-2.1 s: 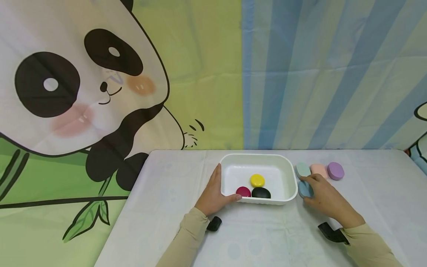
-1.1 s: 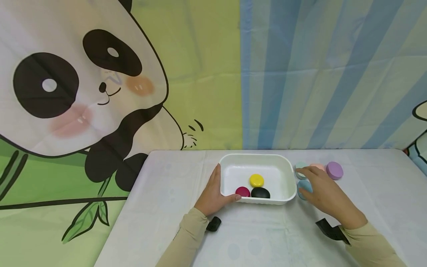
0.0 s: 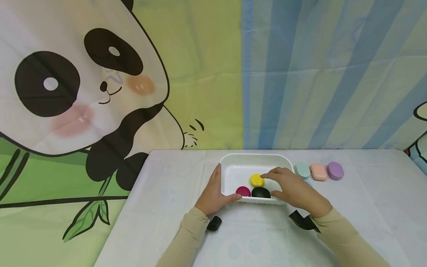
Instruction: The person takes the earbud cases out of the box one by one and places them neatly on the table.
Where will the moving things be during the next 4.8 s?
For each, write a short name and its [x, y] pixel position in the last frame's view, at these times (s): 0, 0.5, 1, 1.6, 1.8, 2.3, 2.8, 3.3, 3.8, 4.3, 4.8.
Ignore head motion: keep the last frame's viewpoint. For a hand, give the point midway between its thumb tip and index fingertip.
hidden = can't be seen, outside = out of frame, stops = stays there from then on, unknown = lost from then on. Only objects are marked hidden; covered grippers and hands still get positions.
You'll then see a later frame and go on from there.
black oval earbud case: [261, 193] [261, 193] [260, 192] [260, 193] [261, 192] [262, 190] [258, 189] [257, 190] [260, 186] [271, 178] [280, 178]
right hand: [266, 186] [260, 191] [259, 193] [259, 193] [260, 192] [263, 190] [256, 192] [255, 192] [259, 189] [269, 181] [278, 180]

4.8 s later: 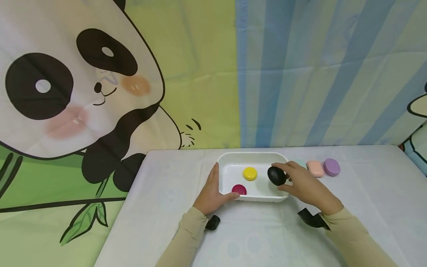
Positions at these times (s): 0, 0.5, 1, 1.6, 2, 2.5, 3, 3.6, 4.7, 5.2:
black oval earbud case: [277, 176] [288, 176] [301, 178] [313, 183] [318, 185] stops
right hand: [275, 178] [287, 180] [300, 181] [313, 186] [316, 187] [318, 190] [314, 183] [288, 173] [255, 175] [250, 174]

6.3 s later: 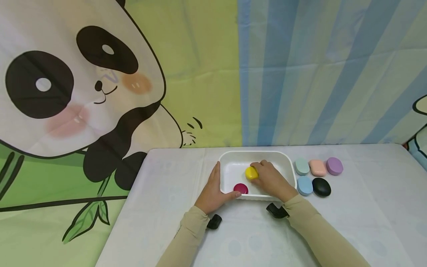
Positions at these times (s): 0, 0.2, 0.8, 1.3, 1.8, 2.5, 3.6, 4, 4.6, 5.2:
yellow earbud case: [252, 174] [252, 174] [259, 174] [269, 175] [282, 177] [301, 178] [333, 181] [338, 183] [338, 186] [338, 186]
right hand: [250, 175] [250, 175] [258, 176] [268, 177] [281, 180] [300, 180] [332, 184] [338, 185] [339, 188] [335, 180]

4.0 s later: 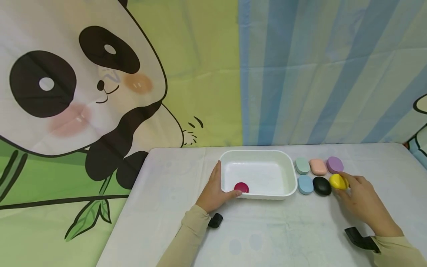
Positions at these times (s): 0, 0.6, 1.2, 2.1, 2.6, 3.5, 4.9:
right hand: [339, 184] [340, 187] [336, 179] [291, 170] [268, 172] [243, 184] [242, 185]

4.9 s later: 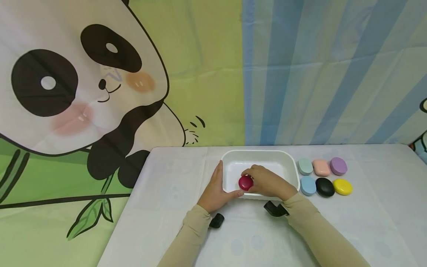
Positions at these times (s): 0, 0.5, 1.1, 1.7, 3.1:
magenta round earbud case: [246, 182] [252, 178] [268, 178] [284, 182] [310, 204]
right hand: [244, 185] [251, 181] [267, 181] [283, 185] [309, 208]

